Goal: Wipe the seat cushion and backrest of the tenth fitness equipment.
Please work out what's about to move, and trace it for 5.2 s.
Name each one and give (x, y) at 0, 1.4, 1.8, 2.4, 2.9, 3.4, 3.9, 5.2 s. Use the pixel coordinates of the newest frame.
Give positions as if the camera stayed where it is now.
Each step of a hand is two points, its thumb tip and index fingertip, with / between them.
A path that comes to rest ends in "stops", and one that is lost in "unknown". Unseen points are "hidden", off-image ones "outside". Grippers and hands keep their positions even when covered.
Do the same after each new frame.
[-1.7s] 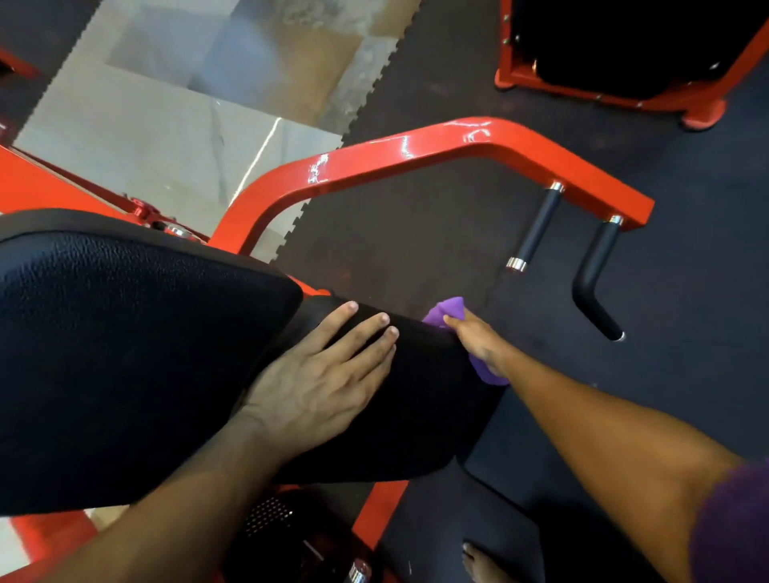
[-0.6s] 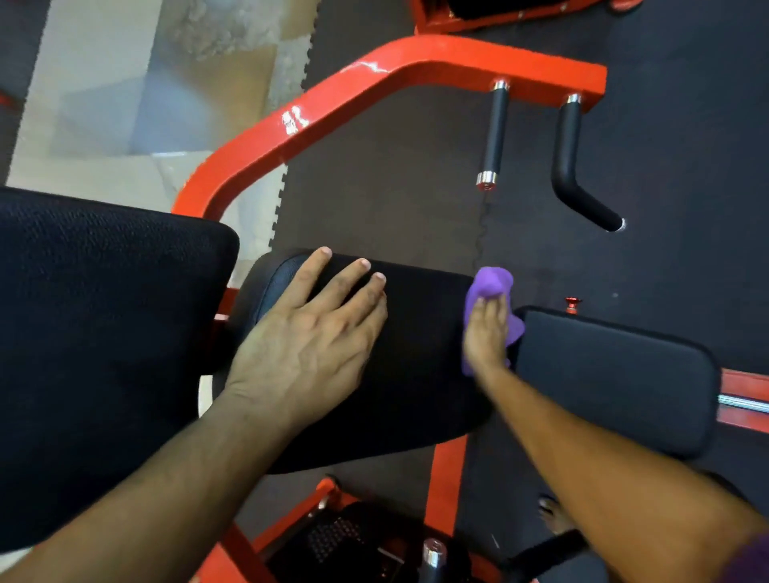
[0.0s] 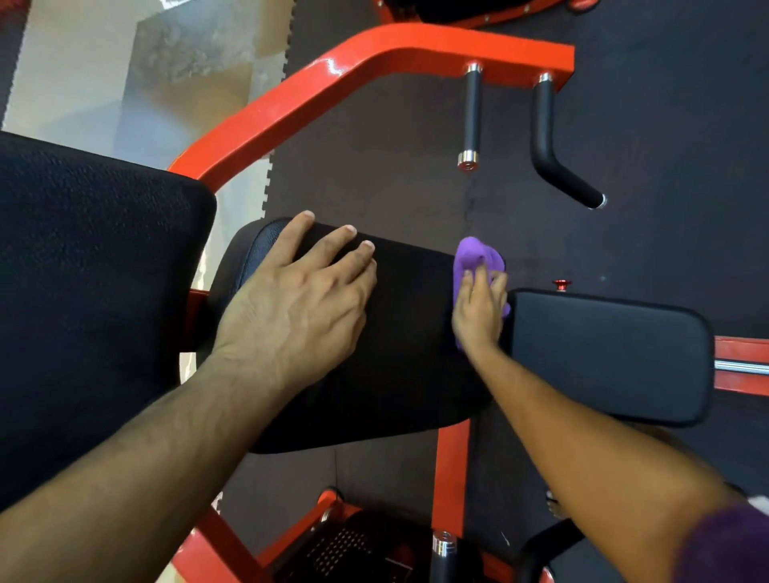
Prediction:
purple towel: (477, 279) (481, 404) (490, 404) (501, 297) (498, 304) (491, 275) (488, 276) outside
left hand: (365, 294)/(368, 251) (429, 407)/(436, 339) (433, 403)/(438, 335) (460, 314)/(469, 259) (458, 304)/(464, 249) (456, 309)/(463, 261) (456, 309)/(463, 262) outside
right hand: (466, 279)/(475, 266) (487, 389)/(497, 376) (494, 379)/(500, 368) (497, 292)/(505, 280) (505, 283)/(501, 278) (473, 261)/(465, 263) (488, 261)/(480, 259) outside

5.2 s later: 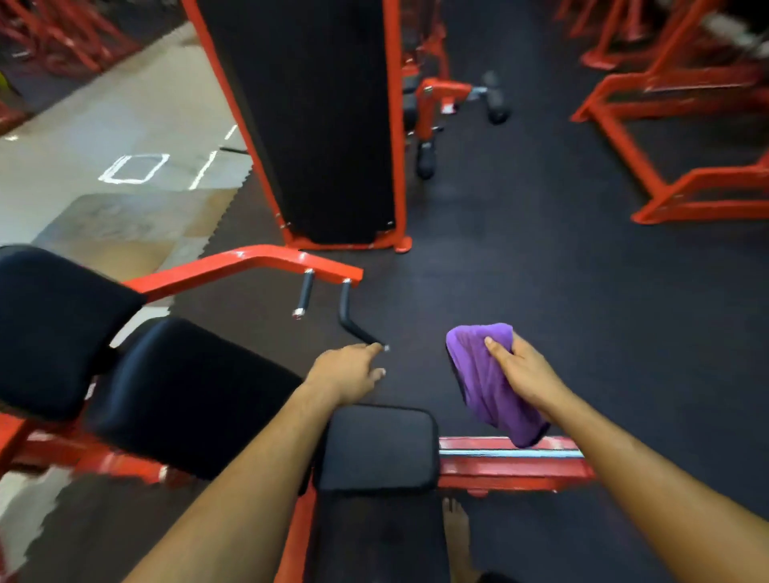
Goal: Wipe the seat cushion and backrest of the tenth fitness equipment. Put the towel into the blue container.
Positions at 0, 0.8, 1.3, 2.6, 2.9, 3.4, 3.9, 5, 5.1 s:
purple towel: (493, 381) outside outside (659, 13) (642, 5) outside outside outside outside
left hand: (378, 367)/(380, 342) outside (735, 262)/(713, 252) (595, 35)/(585, 33) (588, 15)/(580, 13) outside outside outside outside
right hand: (485, 338)/(478, 336) outside outside (664, 11)/(667, 5) (644, 0)/outside outside outside outside outside

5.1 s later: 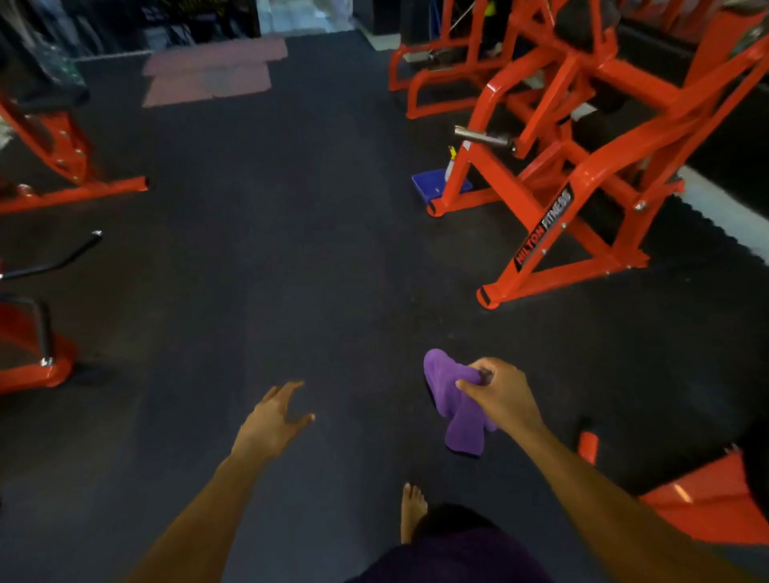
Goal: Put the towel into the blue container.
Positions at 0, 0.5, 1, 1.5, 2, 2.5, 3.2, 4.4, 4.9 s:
purple towel: (457, 399) (380, 202) (362, 94) (365, 49) (375, 25) outside outside (403, 48) (410, 80)
left hand: (312, 411)/(300, 378) (309, 245)/(299, 234) (344, 111)/(355, 126) (346, 55)/(348, 49) (373, 24)/(376, 15) (407, 2)/outside outside (399, 44)/(414, 43) (411, 73)/(415, 77)
right hand: (459, 381)/(467, 381) (388, 196)/(391, 191) (366, 74)/(369, 73) (374, 42)/(378, 32) (384, 15)/(381, 10) outside outside (398, 51)/(409, 54) (403, 84)/(405, 89)

